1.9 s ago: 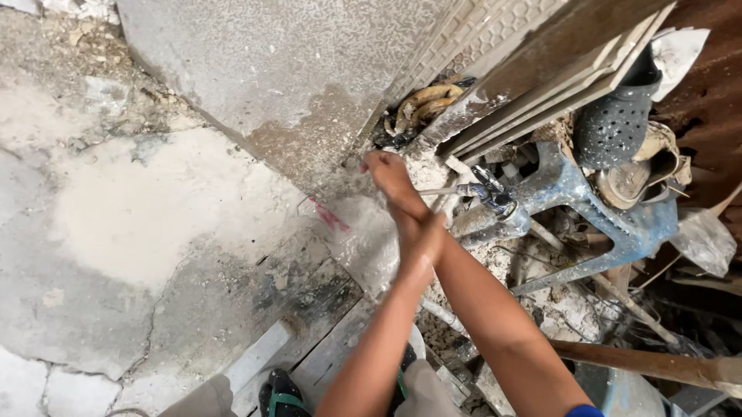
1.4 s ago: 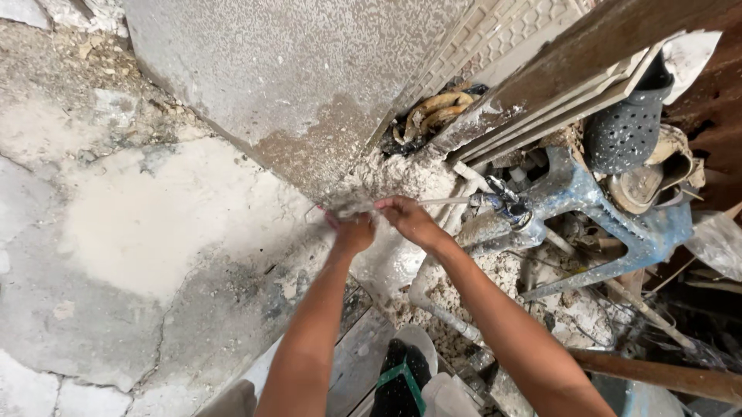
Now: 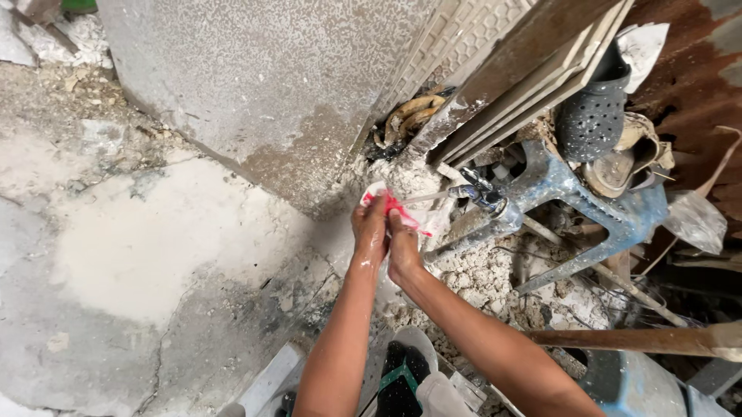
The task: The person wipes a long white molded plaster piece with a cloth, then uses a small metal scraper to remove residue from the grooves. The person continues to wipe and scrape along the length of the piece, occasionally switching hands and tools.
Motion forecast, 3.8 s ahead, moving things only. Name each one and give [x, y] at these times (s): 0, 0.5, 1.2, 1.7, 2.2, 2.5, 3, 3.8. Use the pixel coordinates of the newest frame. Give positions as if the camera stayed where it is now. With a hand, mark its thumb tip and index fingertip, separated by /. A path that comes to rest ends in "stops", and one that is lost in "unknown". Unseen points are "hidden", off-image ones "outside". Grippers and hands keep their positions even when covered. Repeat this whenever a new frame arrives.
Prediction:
red plastic profile scraper: [392, 208] [385, 207] [398, 211] [394, 215] [383, 216] [385, 226] [393, 225] hidden
left hand: [383, 191]/[390, 195] [355, 191]/[370, 186] [384, 211]/[387, 200] [388, 184]/[396, 189] [370, 177]/[389, 182] [389, 178]/[394, 179] [389, 170]/[392, 165] [412, 204]/[395, 180]
right hand: [396, 212]/[379, 213] [385, 206]/[375, 215] [397, 205]/[397, 209] [395, 211]/[393, 203] [386, 213]/[393, 198] [389, 216]/[393, 198] [400, 182]/[382, 179] [401, 182]/[380, 184]

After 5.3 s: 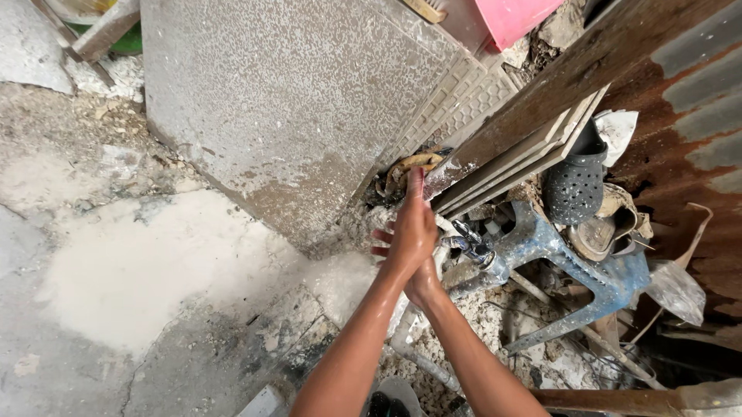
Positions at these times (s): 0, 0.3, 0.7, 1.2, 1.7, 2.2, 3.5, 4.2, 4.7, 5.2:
red plastic profile scraper: hidden hidden hidden [405, 238] [405, 252] [380, 295] hidden hidden hidden hidden
metal faucet handle: [467, 234] [467, 234] [467, 234] [467, 234] [467, 234] [469, 250] hidden hidden hidden hidden
left hand: [419, 217]/[407, 175] [419, 240]/[407, 196] [421, 236]/[410, 195] [386, 250]/[387, 254] [376, 222]/[376, 218] [479, 263]/[467, 271] unknown
right hand: [419, 226]/[394, 228] [407, 254]/[390, 256] [415, 254]/[392, 252] [410, 226]/[400, 220] [414, 238]/[400, 245] [378, 248]/[362, 244] unknown

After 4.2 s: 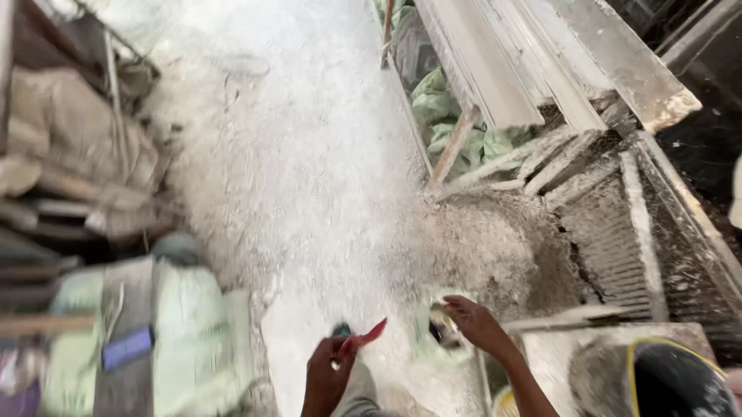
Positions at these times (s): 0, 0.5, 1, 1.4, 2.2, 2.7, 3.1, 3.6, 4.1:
red plastic profile scraper: [364, 338] [344, 119] [350, 39] outside outside outside outside outside outside
left hand: [352, 346]/[346, 340] [352, 92]/[350, 101] [345, 2]/[347, 21] outside outside outside outside unknown
right hand: [442, 306]/[440, 296] [440, 149]/[435, 151] [352, 19]/[353, 28] outside outside outside outside outside outside

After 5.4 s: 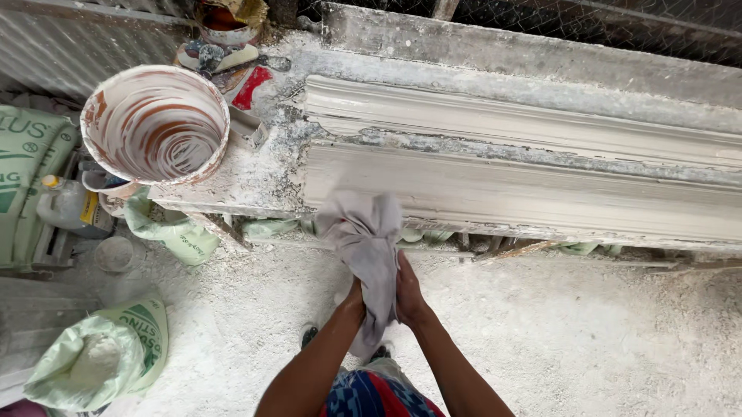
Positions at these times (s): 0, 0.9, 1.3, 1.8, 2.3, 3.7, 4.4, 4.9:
white cloth: [366, 261] [397, 325] [343, 289] [322, 278] [351, 201] outside outside hidden
small metal scraper with patterned dark handle: [206, 61] [206, 61] [206, 61] [206, 61] [206, 61] hidden [193, 43] [248, 200]
right hand: [395, 253]/[370, 250] [381, 295]/[369, 281] [378, 375]/[374, 331] [322, 306]/[316, 284] [355, 278]/[338, 233] [397, 156]/[388, 159] [370, 164]/[366, 171] [329, 184]/[323, 180]

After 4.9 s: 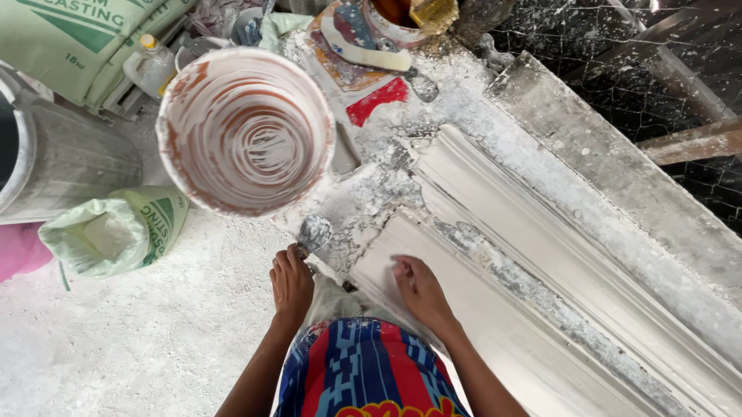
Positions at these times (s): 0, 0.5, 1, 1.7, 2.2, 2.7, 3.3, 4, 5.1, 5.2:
small metal scraper with patterned dark handle: [308, 241] [257, 293] [346, 274] [361, 260] [360, 260] [367, 252] [370, 251] [373, 247] [376, 240] [380, 240]
left hand: [303, 257]/[295, 238] [267, 292]/[265, 278] [332, 291]/[336, 276] [348, 288]/[349, 277] [343, 280]/[348, 265] [352, 275]/[354, 264] [347, 273]/[352, 260] [351, 273]/[356, 259] [357, 257]/[361, 245] [358, 257]/[360, 247]
right hand: [399, 270]/[396, 256] [367, 227]/[377, 227] [386, 227]/[378, 231] [384, 239]/[388, 238] [394, 245]/[389, 231] [389, 250]/[375, 239] [393, 241]/[396, 240] [400, 250]/[405, 248] stops

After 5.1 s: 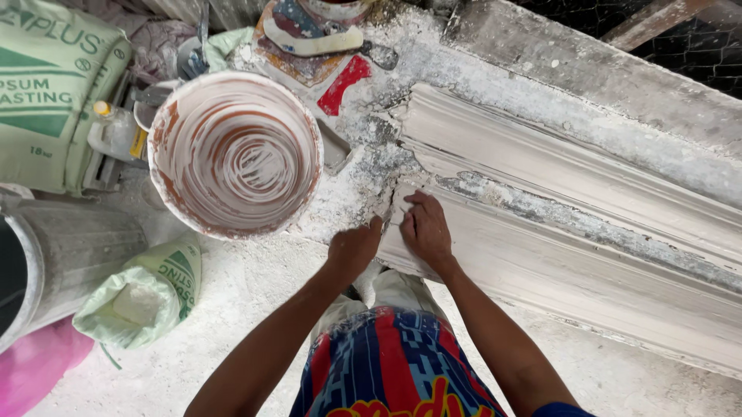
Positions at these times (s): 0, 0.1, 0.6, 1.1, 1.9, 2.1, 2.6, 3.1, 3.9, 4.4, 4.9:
small metal scraper with patterned dark handle: [384, 213] [387, 212] hidden hidden hidden hidden [319, 245] [305, 283] [495, 231] [443, 214] [422, 204]
left hand: [371, 237]/[371, 225] [372, 237]/[371, 226] [390, 220]/[382, 221] [391, 223]/[386, 216] [404, 213]/[395, 211] [391, 209]/[385, 203] [318, 240]/[325, 258] [310, 289]/[317, 288] [474, 240]/[470, 221] [422, 233]/[420, 209] [403, 221]/[400, 205]
right hand: [408, 215]/[410, 214] [409, 217]/[410, 214] [408, 221]/[411, 221] [407, 221]/[409, 220] [408, 221]/[411, 215] [410, 219]/[413, 216] [413, 216]/[415, 214] [415, 240]/[425, 219] [515, 245]/[495, 223] [466, 226]/[449, 209] [448, 219]/[432, 202]

